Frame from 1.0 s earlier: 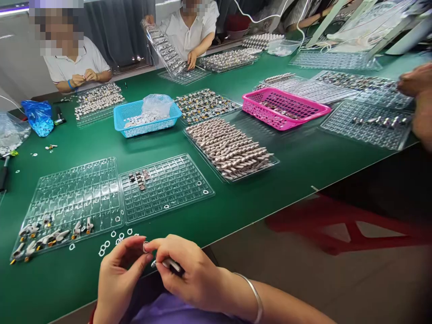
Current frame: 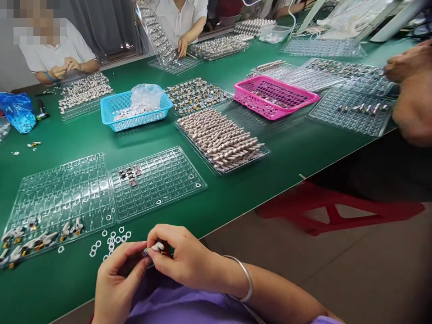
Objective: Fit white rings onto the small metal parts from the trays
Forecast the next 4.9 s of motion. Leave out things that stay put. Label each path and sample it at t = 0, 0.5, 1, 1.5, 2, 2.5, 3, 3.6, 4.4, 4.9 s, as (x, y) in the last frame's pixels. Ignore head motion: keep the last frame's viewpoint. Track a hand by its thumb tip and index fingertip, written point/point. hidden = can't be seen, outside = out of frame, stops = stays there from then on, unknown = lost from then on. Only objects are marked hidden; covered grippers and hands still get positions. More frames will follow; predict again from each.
white earbud body with stem: (156, 248) (154, 248) (152, 246) (143, 254) (147, 259) (146, 261) (146, 257) (148, 260) (149, 257) (149, 262)
small round earbud cap: (145, 252) (144, 253) (142, 255) (138, 254) (142, 242) (145, 246) (147, 245) (148, 252) (149, 252) (147, 258)
left hand: (148, 258)/(149, 246) (143, 261)/(144, 252) (143, 260)/(145, 253) (139, 256)/(141, 249) (136, 251)/(136, 238) (142, 252)/(139, 247) (145, 254)/(140, 254) (150, 256)/(145, 259) (150, 260)/(144, 266) (150, 259)/(144, 270)
right hand: (154, 254)/(153, 257) (151, 252)/(152, 254) (142, 258)/(145, 256) (146, 248)/(143, 254) (152, 263)/(144, 249) (151, 270)/(147, 251) (151, 269)/(149, 250) (149, 269)/(150, 257) (151, 262)/(151, 259) (152, 263)/(148, 264)

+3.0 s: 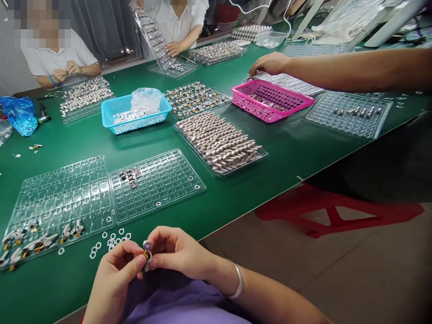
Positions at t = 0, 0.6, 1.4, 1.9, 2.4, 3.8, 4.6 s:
white earbud body with stem: (147, 258) (149, 261) (150, 258) (149, 263) (149, 266) (148, 259) (150, 267)
small round earbud cap: (147, 246) (149, 253) (149, 253) (148, 259) (146, 262) (147, 257) (147, 265)
left hand: (145, 255)/(141, 255) (151, 257)/(145, 260) (150, 260)/(145, 267) (151, 260)/(144, 271) (151, 258)/(147, 259) (140, 264)/(148, 256) (149, 266)/(152, 285)
right hand: (151, 270)/(150, 251) (150, 270)/(151, 258) (151, 263)/(151, 260) (152, 264)/(148, 265) (149, 266)/(147, 266) (153, 266)/(146, 264) (156, 271)/(149, 272)

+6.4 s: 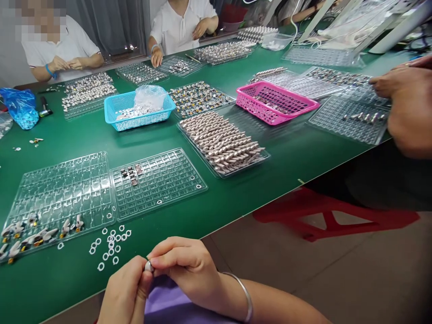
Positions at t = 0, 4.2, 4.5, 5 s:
white earbud body with stem and yellow tab: hidden hidden (18, 238) (92, 228)
right hand: (155, 267)/(149, 274) (267, 138)/(257, 143) (214, 181)/(204, 179) (149, 236)/(140, 238)

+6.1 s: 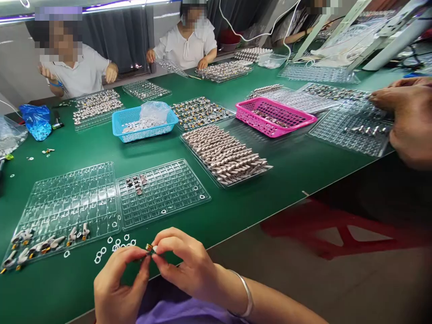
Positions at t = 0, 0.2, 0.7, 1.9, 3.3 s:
white earbud body with stem and yellow tab: (152, 249) (151, 252) (155, 271) (163, 292) (173, 310)
left hand: (146, 260)/(147, 256) (146, 264)/(151, 262) (152, 268)/(149, 269) (162, 294)/(159, 300) (168, 307)/(166, 322)
right hand: (157, 259)/(157, 258) (157, 256)/(153, 258) (162, 271)/(157, 273) (175, 300)/(165, 295) (181, 316)/(177, 322)

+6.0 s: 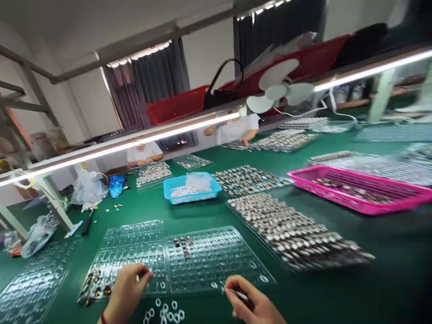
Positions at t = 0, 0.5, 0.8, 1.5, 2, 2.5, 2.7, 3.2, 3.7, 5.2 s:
white earbud body with stem and yellow tab: (238, 295) (239, 291) (239, 289) outside outside outside outside outside outside outside
small round earbud cap: hidden hidden (190, 231) (206, 309) outside outside outside outside outside (205, 322)
left hand: (150, 271)/(151, 278) (191, 224)/(189, 218) (194, 223)/(192, 218) (205, 308)/(214, 306) outside outside outside outside outside outside/(203, 323)
right hand: (222, 286)/(224, 294) (228, 288)/(232, 294) (227, 286)/(231, 292) outside outside outside outside outside outside outside

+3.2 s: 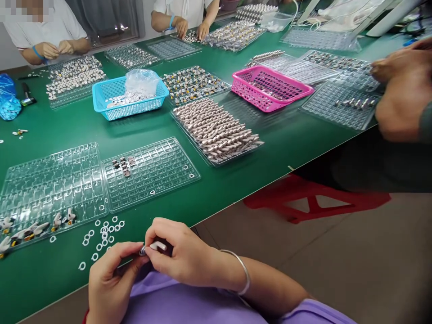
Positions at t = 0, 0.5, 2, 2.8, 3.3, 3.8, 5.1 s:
white earbud body with stem and yellow tab: (157, 247) (155, 248) (148, 247) (145, 250) (143, 252) (144, 253) (150, 253)
small round earbud cap: (143, 250) (141, 253) (137, 242) (146, 239) (137, 240) (141, 245) (148, 251)
left hand: (141, 257)/(142, 249) (140, 258)/(142, 251) (139, 251)/(136, 239) (140, 258)/(140, 259) (142, 252)/(137, 255) (143, 252)/(135, 255) (139, 259)/(146, 250)
right hand: (148, 250)/(153, 255) (147, 252)/(152, 257) (151, 254)/(142, 241) (146, 262)/(146, 242) (143, 275)/(145, 248) (143, 268)/(142, 250) (153, 264)/(150, 255)

